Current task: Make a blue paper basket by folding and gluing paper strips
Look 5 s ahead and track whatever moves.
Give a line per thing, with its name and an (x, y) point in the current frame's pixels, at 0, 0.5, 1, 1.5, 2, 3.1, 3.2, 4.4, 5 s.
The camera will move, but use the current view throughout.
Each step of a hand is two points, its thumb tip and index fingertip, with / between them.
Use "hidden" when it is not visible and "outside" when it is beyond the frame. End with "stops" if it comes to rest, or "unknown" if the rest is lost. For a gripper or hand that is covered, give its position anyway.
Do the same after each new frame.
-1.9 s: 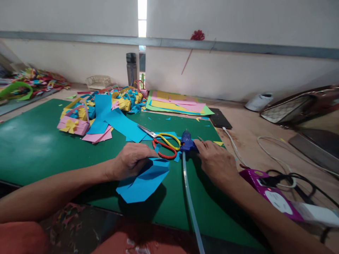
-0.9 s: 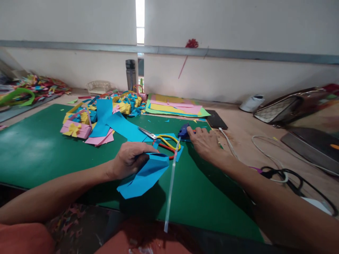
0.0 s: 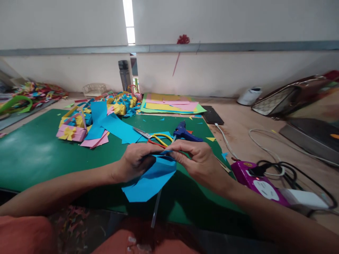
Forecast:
blue folded paper basket piece: (151, 176) (145, 174) (146, 150) (148, 152) (147, 153) (145, 155) (145, 157) (144, 185) (145, 185)
left hand: (154, 154)/(165, 152) (151, 159)/(156, 156) (152, 158)/(155, 157) (152, 156)/(151, 158) (151, 158)/(154, 157) (146, 153)/(152, 153) (147, 153)/(151, 152) (151, 161)/(158, 163) (154, 163)/(160, 161)
right hand: (167, 151)/(162, 155) (168, 160)/(162, 160) (165, 158)/(165, 165) (164, 162)/(165, 168) (164, 164)/(165, 171) (167, 165)/(167, 170) (168, 164)/(168, 168) (165, 167)/(160, 167) (167, 167)/(165, 171)

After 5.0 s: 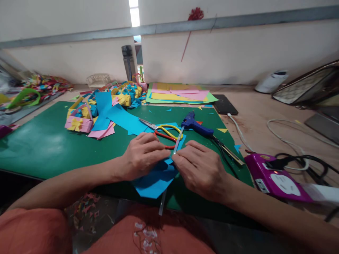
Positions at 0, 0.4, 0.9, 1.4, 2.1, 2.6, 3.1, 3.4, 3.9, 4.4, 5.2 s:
blue folded paper basket piece: (154, 176) (155, 157) (153, 156) (154, 150) (154, 151) (155, 162) (152, 170) (151, 171) (150, 172) (150, 172) (152, 170)
left hand: (163, 155)/(170, 153) (151, 136)/(159, 127) (151, 134)/(159, 128) (152, 132)/(157, 125) (151, 133)/(158, 126) (158, 143)/(162, 143) (160, 150)/(164, 152) (160, 151)/(162, 154) stops
right hand: (177, 159)/(174, 163) (177, 169)/(172, 163) (176, 171)/(171, 163) (176, 173)/(168, 165) (176, 169)/(171, 166) (177, 154)/(177, 160) (176, 158)/(174, 162) (173, 157)/(175, 163) (172, 158)/(175, 165) (172, 159)/(173, 165) (172, 155)/(173, 161)

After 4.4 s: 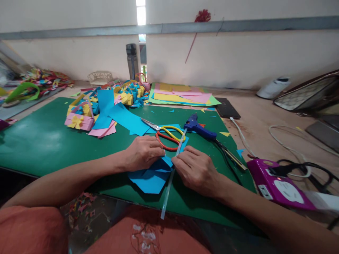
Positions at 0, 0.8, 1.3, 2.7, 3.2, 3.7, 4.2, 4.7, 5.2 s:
blue folded paper basket piece: (152, 174) (154, 172) (152, 173) (154, 183) (154, 172) (155, 165) stops
left hand: (163, 153)/(163, 157) (163, 152)/(163, 155) (162, 152)/(162, 156) (168, 164)/(164, 164) (163, 152)/(162, 153) (158, 142)/(157, 145) (152, 136)/(153, 141) (153, 138)/(153, 143) (164, 150)/(162, 146)
right hand: (175, 161)/(176, 167) (176, 158)/(176, 163) (174, 160)/(173, 165) (174, 164)/(173, 165) (175, 158)/(177, 161) (177, 154)/(180, 160) (178, 153)/(182, 161) (179, 153)/(183, 161) (179, 153)/(179, 159)

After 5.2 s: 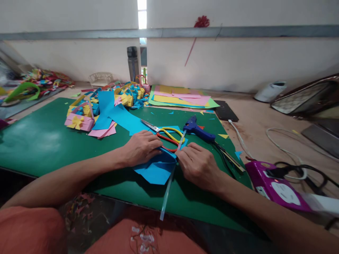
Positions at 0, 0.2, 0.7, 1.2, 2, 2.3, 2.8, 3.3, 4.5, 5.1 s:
left hand: (163, 151)/(162, 147) (162, 151)/(161, 148) (160, 151)/(159, 151) (157, 153)/(159, 153) (157, 152)/(160, 153) (156, 152)/(160, 152) (156, 152)/(160, 152) (156, 153)/(159, 153) (155, 153)/(159, 155) (154, 154)/(158, 156)
right hand: (178, 154)/(179, 160) (177, 155)/(177, 161) (177, 157)/(175, 161) (175, 160)/(175, 166) (175, 159)/(174, 164) stops

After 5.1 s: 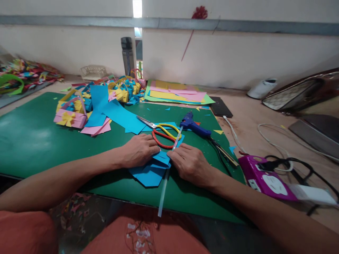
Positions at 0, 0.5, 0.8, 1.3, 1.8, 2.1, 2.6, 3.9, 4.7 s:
blue folded paper basket piece: (150, 169) (150, 169) (150, 169) (151, 169) (151, 169) (151, 166) (149, 166) (146, 181) (146, 181)
left hand: (151, 151)/(155, 153) (151, 151)/(155, 153) (153, 151)/(154, 153) (155, 152)/(154, 154) (155, 152)/(154, 153) (151, 148)/(155, 149) (145, 143)/(154, 145) (162, 163)/(161, 162) (163, 163)/(161, 162)
right hand: (172, 156)/(170, 160) (172, 156)/(170, 160) (171, 156)/(169, 159) (170, 155)/(168, 157) (171, 155)/(168, 157) (172, 154)/(171, 158) (173, 157)/(172, 156) (170, 164)/(170, 163) (172, 160)/(173, 167)

